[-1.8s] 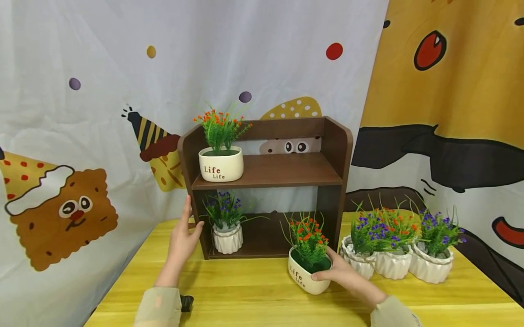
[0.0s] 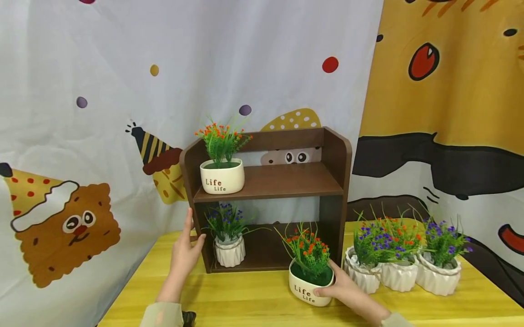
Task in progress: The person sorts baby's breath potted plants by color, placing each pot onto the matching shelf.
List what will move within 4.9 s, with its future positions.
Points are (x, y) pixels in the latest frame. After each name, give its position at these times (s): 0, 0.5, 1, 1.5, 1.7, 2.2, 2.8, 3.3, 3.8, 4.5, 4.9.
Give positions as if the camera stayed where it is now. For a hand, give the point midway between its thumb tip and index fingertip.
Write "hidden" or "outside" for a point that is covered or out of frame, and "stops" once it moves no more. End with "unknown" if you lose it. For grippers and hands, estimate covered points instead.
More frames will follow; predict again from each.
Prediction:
cream oval 'Life' pot with orange flowers: (311, 276) (311, 276) (309, 276) (307, 269) (308, 265) (310, 253) (311, 237) (312, 226) (312, 214) (308, 197) (307, 180)
right hand: (325, 276) (322, 274) (321, 273) (318, 266) (319, 263) (320, 257) (327, 235) (326, 223) (319, 217) (315, 199) (317, 185)

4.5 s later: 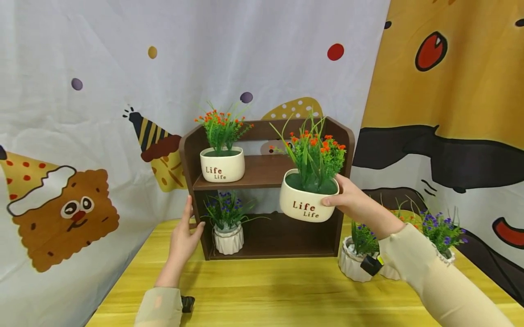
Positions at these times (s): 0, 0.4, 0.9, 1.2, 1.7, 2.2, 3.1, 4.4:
cream oval 'Life' pot with orange flowers: (309, 188) (309, 171) (304, 154) (300, 147) (295, 138) (289, 137) (276, 141) (269, 157)
right hand: (316, 190) (319, 176) (312, 153) (314, 143) (312, 132) (303, 132) (284, 139) (279, 151)

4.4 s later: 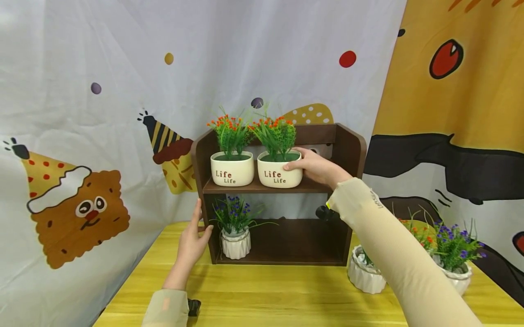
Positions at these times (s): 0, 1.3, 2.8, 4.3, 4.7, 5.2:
right hand: (289, 156) (290, 156) (329, 252) (395, 282) (389, 280) (386, 271)

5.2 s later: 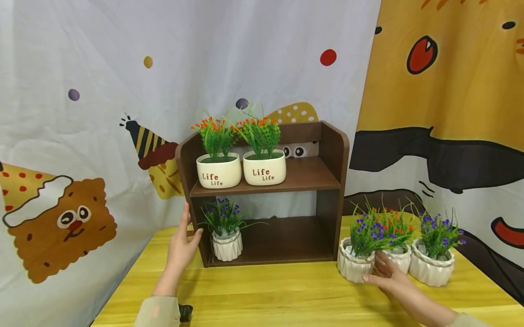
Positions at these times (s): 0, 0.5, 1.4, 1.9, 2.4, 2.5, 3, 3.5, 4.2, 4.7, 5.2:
white ribbed pot with purple flowers: (357, 253) (355, 256) (353, 259) (353, 258) (356, 255) (357, 255) (350, 251) (343, 248) (329, 247) (321, 250) (310, 254)
right hand: (374, 264) (373, 266) (357, 265) (353, 262) (359, 260) (359, 259) (351, 255) (347, 254) (330, 250) (322, 256) (311, 256)

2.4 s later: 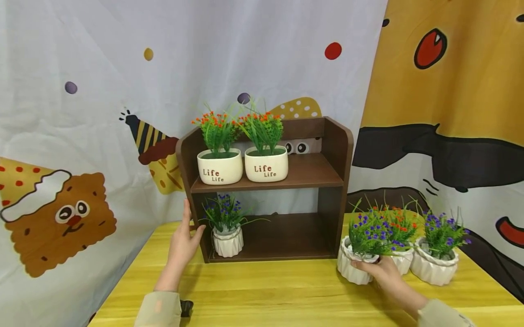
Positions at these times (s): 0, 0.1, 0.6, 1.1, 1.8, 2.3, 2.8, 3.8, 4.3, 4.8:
white ribbed pot with purple flowers: (359, 253) (359, 253) (353, 250) (346, 247) (332, 245) (323, 248) (313, 252) (288, 248) (283, 244) (278, 239)
right hand: (360, 258) (361, 258) (353, 253) (349, 252) (332, 248) (324, 254) (313, 254) (286, 250) (280, 246) (275, 239)

